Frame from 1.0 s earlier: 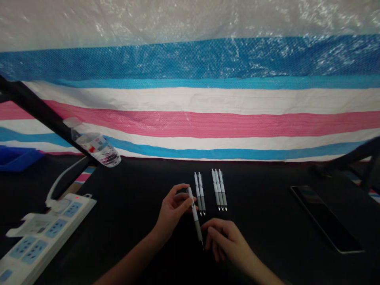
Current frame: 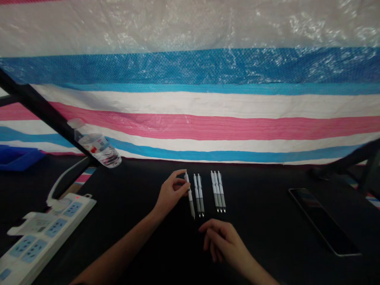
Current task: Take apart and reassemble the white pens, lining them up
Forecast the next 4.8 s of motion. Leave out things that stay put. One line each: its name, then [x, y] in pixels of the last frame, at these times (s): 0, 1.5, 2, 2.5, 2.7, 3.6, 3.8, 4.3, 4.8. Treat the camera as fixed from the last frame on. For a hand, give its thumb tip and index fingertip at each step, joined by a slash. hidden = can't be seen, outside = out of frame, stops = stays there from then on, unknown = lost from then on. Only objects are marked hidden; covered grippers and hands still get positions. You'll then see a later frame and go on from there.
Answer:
white pen with gray grip: [214, 192] [214, 196] [218, 209] [195, 220] [193, 225] [197, 216] [197, 217] [194, 217] [194, 216]
left hand: [191, 185]/[186, 173] [195, 218]/[197, 210] [189, 211]/[189, 203] [188, 211]/[190, 215] [187, 209]/[190, 212] [194, 208]/[195, 206] [194, 208]/[195, 206] [191, 204]/[191, 204] [190, 204]/[191, 201]
right hand: [203, 228]/[198, 234] [212, 217]/[206, 213] [225, 220]/[219, 220] [208, 237]/[211, 237] [201, 245]/[201, 242] [204, 231]/[200, 247] [206, 227]/[198, 247] [204, 233]/[197, 243] [204, 232]/[199, 240]

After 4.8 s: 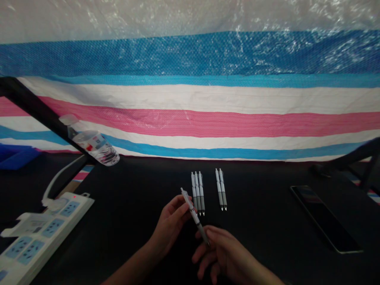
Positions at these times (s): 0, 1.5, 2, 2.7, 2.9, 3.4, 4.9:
white pen with gray grip: [195, 216] [186, 212] [194, 225] [193, 224] [194, 223] [192, 220] [192, 216]
left hand: [191, 203]/[191, 200] [174, 189]/[174, 185] [189, 205]/[188, 207] [187, 208]/[187, 207] [187, 207]/[187, 206] [185, 206]/[184, 204] [190, 203]/[188, 188]
right hand: [205, 231]/[200, 239] [199, 259]/[203, 249] [198, 257]/[204, 246] [203, 233]/[200, 246] [206, 229]/[199, 239] [201, 236]/[201, 242] [206, 229]/[198, 240]

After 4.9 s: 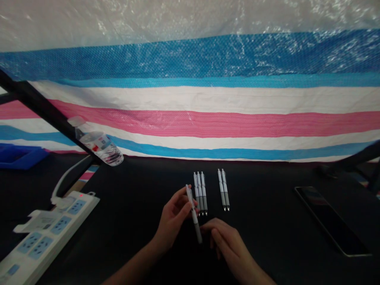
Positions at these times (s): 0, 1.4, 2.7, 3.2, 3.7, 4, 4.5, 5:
white pen with gray grip: [194, 215] [194, 215] [194, 194] stops
white pen with gray grip: [221, 190] [221, 190] [221, 189] [222, 202] [218, 213] [203, 224] [204, 230] [203, 231]
left hand: [192, 202]/[190, 188] [190, 197]/[184, 186] [192, 213]/[192, 202] [190, 213]/[189, 203] [200, 224]/[197, 208] [193, 220]/[192, 224] [194, 227]/[193, 232] [191, 226]/[189, 231]
right hand: [209, 228]/[201, 240] [207, 228]/[203, 235] [223, 213]/[213, 208] [224, 225]/[213, 223] [237, 210]/[242, 222] [220, 219]/[213, 231] [217, 227]/[209, 231] [221, 228]/[222, 252]

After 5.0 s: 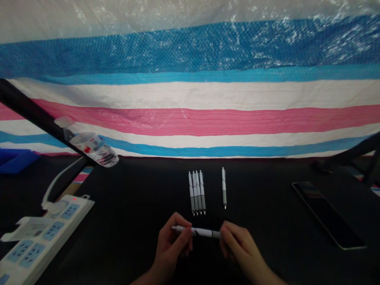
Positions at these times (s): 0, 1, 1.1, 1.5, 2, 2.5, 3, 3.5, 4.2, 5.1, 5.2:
white pen with gray grip: [201, 232] [199, 228] [199, 228] [202, 224] [203, 223] [200, 228] [201, 231] [198, 227] [197, 226] [193, 225] [192, 223]
left hand: [188, 226]/[187, 232] [184, 224]/[183, 228] [185, 224]/[183, 228] [180, 217]/[179, 223] [179, 217]/[178, 222] [188, 225]/[183, 229] [188, 226]/[184, 229] [186, 221]/[182, 226] [186, 221]/[182, 226] [188, 220]/[190, 212] [188, 216]/[188, 204]
right hand: [219, 228]/[221, 251] [221, 226]/[221, 240] [221, 223]/[220, 241] [233, 225]/[231, 227] [237, 224]/[235, 225] [224, 230]/[218, 226] [221, 230]/[221, 252] [220, 230]/[219, 237] [219, 233]/[214, 231] [212, 241]/[212, 253] [211, 245]/[206, 245]

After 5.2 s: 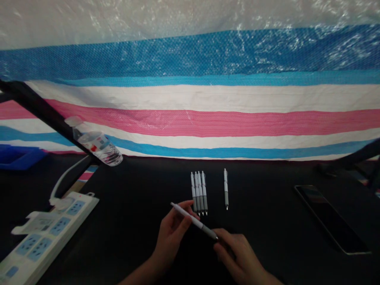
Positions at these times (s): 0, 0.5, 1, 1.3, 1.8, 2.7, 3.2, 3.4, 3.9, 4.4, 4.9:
white pen with gray grip: [195, 222] [190, 220] [190, 219] [189, 219] [190, 215] [190, 193] hidden hidden hidden hidden hidden
white pen with gray grip: [226, 189] [226, 189] [226, 189] [226, 189] [226, 189] [226, 189] [227, 197] [232, 209] [223, 219] [208, 221] [208, 218]
left hand: [191, 215]/[191, 203] [190, 207]/[183, 193] [189, 207]/[180, 191] [188, 206]/[181, 191] [192, 202]/[185, 185] [195, 213]/[197, 201] [207, 241]/[212, 229] [203, 234]/[206, 224] [206, 235]/[202, 209] [197, 216]/[196, 217] [196, 211]/[195, 213]
right hand: [213, 244]/[209, 245] [215, 246]/[206, 233] [215, 247]/[206, 237] [215, 248]/[206, 238] [215, 244]/[207, 238] [232, 218]/[218, 205] [230, 223]/[219, 215] [235, 224]/[226, 220] [245, 215]/[248, 227] [226, 220]/[214, 223] [220, 221]/[215, 222]

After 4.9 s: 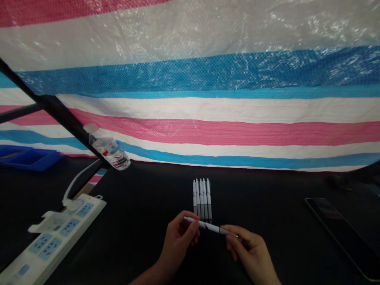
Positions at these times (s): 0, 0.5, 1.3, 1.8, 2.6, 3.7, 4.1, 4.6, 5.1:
white pen with gray grip: [212, 227] [209, 222] [209, 227] [209, 231] [210, 220] [207, 230] [208, 231] [210, 232] [191, 223]
left hand: [200, 220]/[199, 222] [195, 217]/[196, 218] [192, 220]/[194, 223] [191, 222]/[192, 225] [183, 214]/[182, 214] [194, 224]/[192, 226] [194, 223]/[192, 225] [198, 225]/[195, 225] [192, 213]/[188, 196]
right hand: [224, 232]/[219, 232] [228, 226]/[225, 237] [229, 226]/[228, 241] [231, 239]/[230, 239] [242, 229]/[239, 228] [228, 237]/[226, 244] [228, 236]/[226, 252] [229, 232]/[234, 263] [222, 237]/[213, 236]

